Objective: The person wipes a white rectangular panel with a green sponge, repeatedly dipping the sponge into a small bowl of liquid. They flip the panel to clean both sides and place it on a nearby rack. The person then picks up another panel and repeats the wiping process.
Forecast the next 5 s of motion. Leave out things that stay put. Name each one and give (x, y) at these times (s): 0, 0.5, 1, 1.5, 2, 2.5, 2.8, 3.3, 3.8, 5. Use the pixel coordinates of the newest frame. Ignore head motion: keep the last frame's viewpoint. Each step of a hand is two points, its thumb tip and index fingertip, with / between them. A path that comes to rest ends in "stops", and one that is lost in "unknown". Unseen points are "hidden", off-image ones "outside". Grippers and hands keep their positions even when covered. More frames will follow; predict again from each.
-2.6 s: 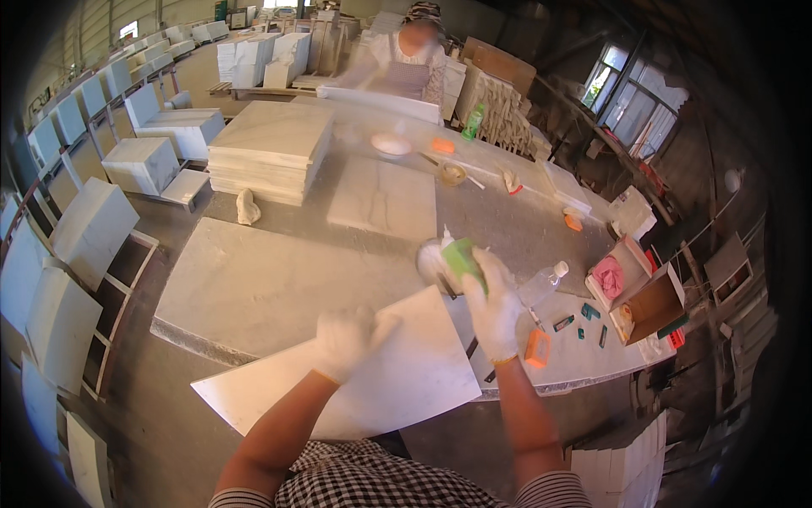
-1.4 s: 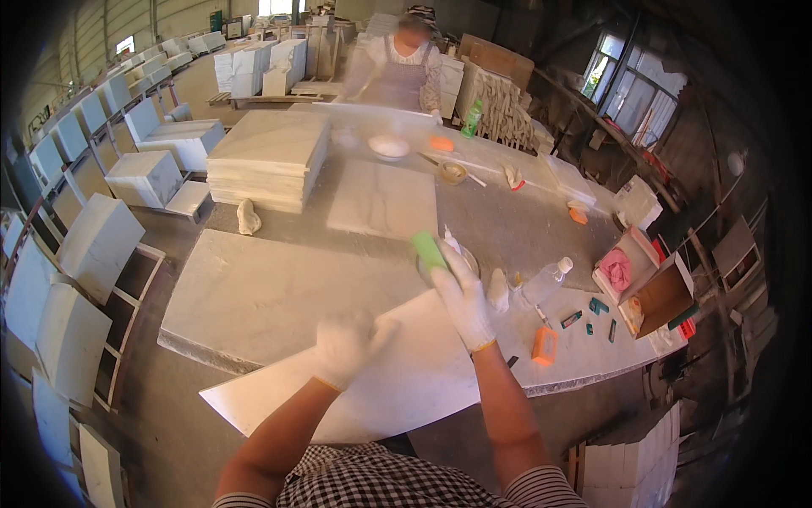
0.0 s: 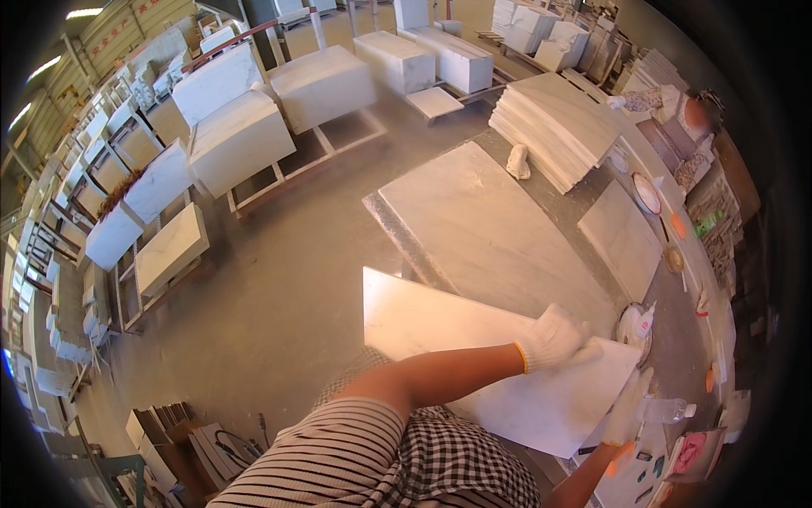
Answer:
white rectangular marble panel: (488, 362) (492, 358) (500, 363) (487, 354) (490, 355) (486, 356) (480, 365) (469, 369) (455, 388) (523, 380)
left hand: (592, 350)/(571, 338) (587, 347)/(573, 327) (415, 313)/(402, 287) (365, 282)/(366, 286) (371, 284)/(378, 296) (340, 277)/(350, 295) (320, 285)/(325, 308) (311, 301)/(329, 300) (301, 303)/(318, 294) (423, 220)/(409, 199)
right hand: (635, 375)/(637, 364) (618, 367)/(630, 359) (613, 367)/(619, 361) (608, 370)/(625, 355) (620, 352)/(628, 342) (608, 373)/(608, 364) (614, 393)/(606, 392) (597, 404)/(596, 400) (585, 430)/(588, 423) (594, 445)/(591, 442)

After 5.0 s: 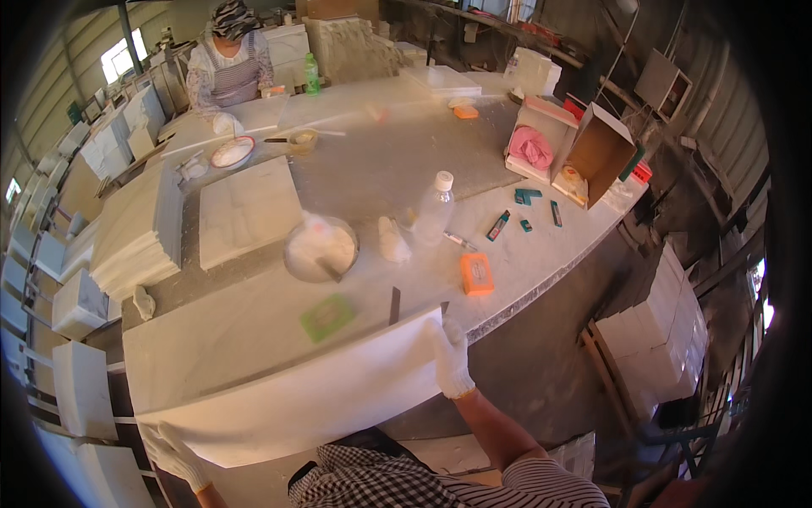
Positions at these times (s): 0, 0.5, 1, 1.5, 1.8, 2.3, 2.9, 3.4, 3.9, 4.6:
white rectangular marble panel: (311, 400) (325, 384) (333, 382) (324, 387) (317, 390) (309, 396) stops
dark flat scraper blade: (444, 310) (444, 310) (444, 310) (463, 307) (474, 305) hidden hidden hidden hidden (397, 307)
left hand: (162, 424)/(150, 421) (292, 375)/(263, 380) (293, 375)/(265, 384) (347, 355)/(316, 361) (383, 330)/(355, 324) (390, 328)/(366, 318) (392, 327)/(367, 327) stops
right hand: (431, 323)/(428, 324) (411, 322)/(407, 318) (446, 350)/(442, 342) (476, 326)/(473, 319) (492, 302)/(478, 294) (437, 288)/(421, 282) (447, 287)/(423, 275) (442, 289)/(422, 282) (439, 281)/(422, 275) (399, 290)/(392, 295)

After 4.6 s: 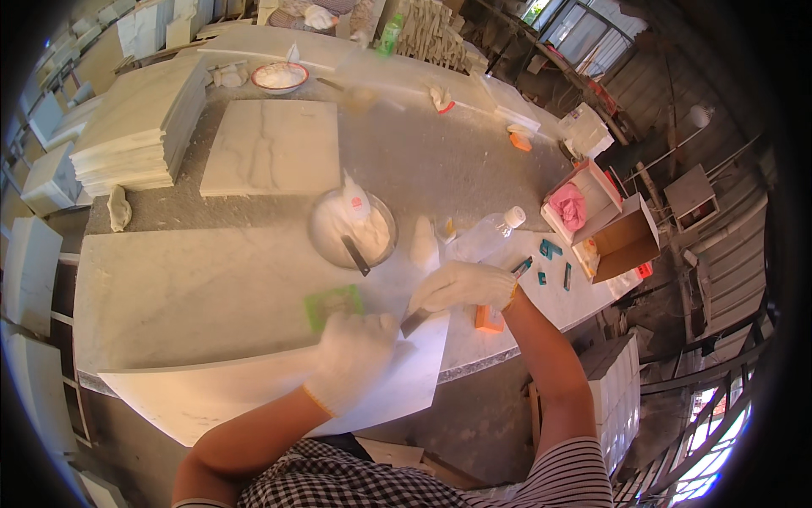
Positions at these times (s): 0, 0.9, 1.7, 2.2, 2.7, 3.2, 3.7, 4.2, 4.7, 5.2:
white rectangular marble panel: (289, 385) (291, 390) (276, 388) (280, 374) (280, 374) (278, 375) (270, 355) (196, 420) (157, 497) outside
dark flat scraper blade: (415, 321) (425, 279) hidden hidden hidden hidden hidden hidden hidden hidden
left hand: (408, 346)/(382, 336) (405, 345)/(376, 333) (385, 333)/(370, 303) (170, 403)/(152, 405) (150, 387)/(155, 400) (154, 390)/(160, 398) (168, 384)/(172, 389) (157, 441)/(176, 432) outside outside
right hand: (427, 307)/(413, 307) (448, 284)/(434, 277) (443, 288)/(434, 287) (438, 313)/(441, 304) (435, 283)/(429, 287) (424, 287)/(426, 282) (441, 259)/(435, 255) (223, 267)/(236, 243) (68, 375)/(79, 362) (63, 415)/(78, 413)

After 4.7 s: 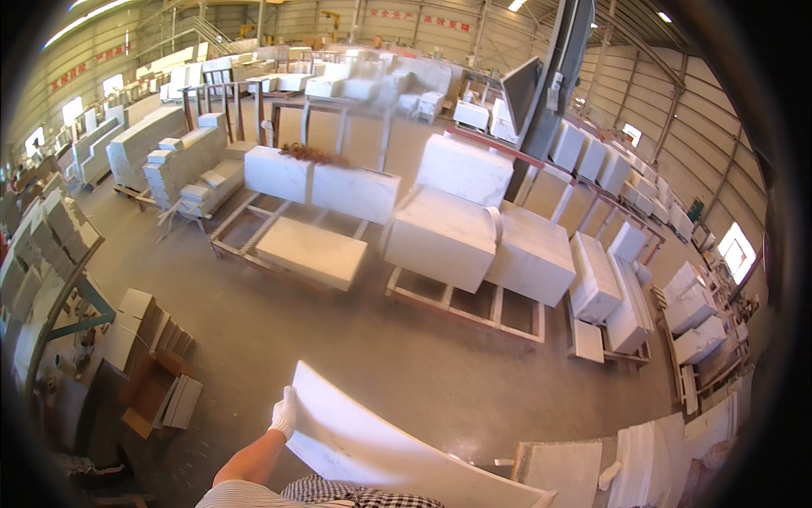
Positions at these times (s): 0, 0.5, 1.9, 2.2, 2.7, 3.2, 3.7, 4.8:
white rectangular marble panel: (400, 460) (367, 431) (228, 305) (210, 274) (195, 219) (183, 189) (202, 186) (263, 194)
left hand: (287, 387)/(296, 404) (221, 408)/(239, 410) (161, 384)/(171, 386) (145, 346)/(152, 353) (142, 278)/(145, 290) (131, 238)/(141, 244) (150, 223)/(160, 231) (221, 190)/(225, 199)
right hand: (557, 475)/(550, 469) (504, 404)/(492, 409) (273, 227)/(281, 225) (246, 205)/(253, 206) (234, 155)/(238, 158) (230, 137)/(235, 143) (266, 137)/(259, 148) (326, 189)/(316, 196)

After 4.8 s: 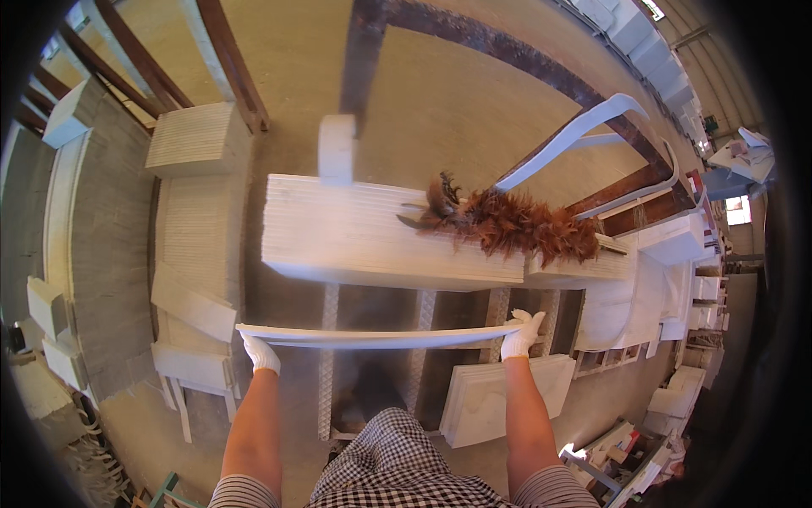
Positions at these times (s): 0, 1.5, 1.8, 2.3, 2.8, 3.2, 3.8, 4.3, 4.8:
white rectangular marble panel: (384, 338) (396, 333) (395, 317) (392, 321) (379, 326) (376, 343) (378, 355) (382, 393) (370, 478)
left hand: (235, 326)/(249, 321) (287, 336)/(294, 328) (288, 317)/(295, 310) (284, 320)/(292, 314) (284, 332)/(292, 326) (236, 317)/(277, 330) (274, 335)/(265, 343) (237, 408)/(235, 414) (218, 440)/(214, 419)
right hand: (545, 312)/(514, 312) (481, 340)/(478, 332) (482, 327)/(478, 317) (478, 330)/(475, 322) (511, 335)/(490, 337) (504, 330)/(489, 345) (478, 347)/(484, 352) (477, 369)/(478, 375) (519, 492)/(508, 478)

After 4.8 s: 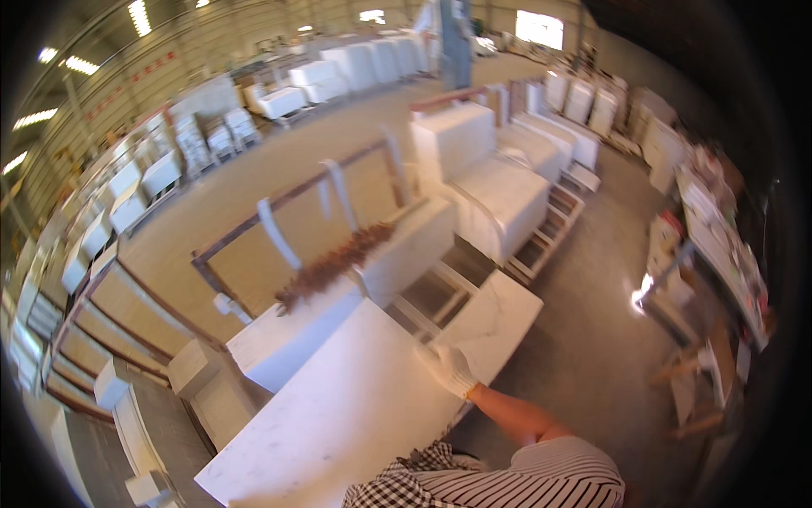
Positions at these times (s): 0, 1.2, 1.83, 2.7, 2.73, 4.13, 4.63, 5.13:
white rectangular marble panel: (336, 419) (593, 334) (645, 297) (681, 284) (681, 284) (673, 281) stops
left hand: (267, 468)/(269, 471) (497, 302)/(491, 307) (563, 252)/(559, 259) (627, 236)/(625, 242) (627, 237)/(625, 243) (656, 218)/(650, 225) stops
right hand: (417, 350)/(424, 356) (662, 338)/(656, 345) (696, 345)/(690, 356) (717, 324)/(712, 332) (717, 322)/(712, 330) (722, 300)/(718, 307) (728, 301)/(729, 303) (729, 302)/(729, 304)

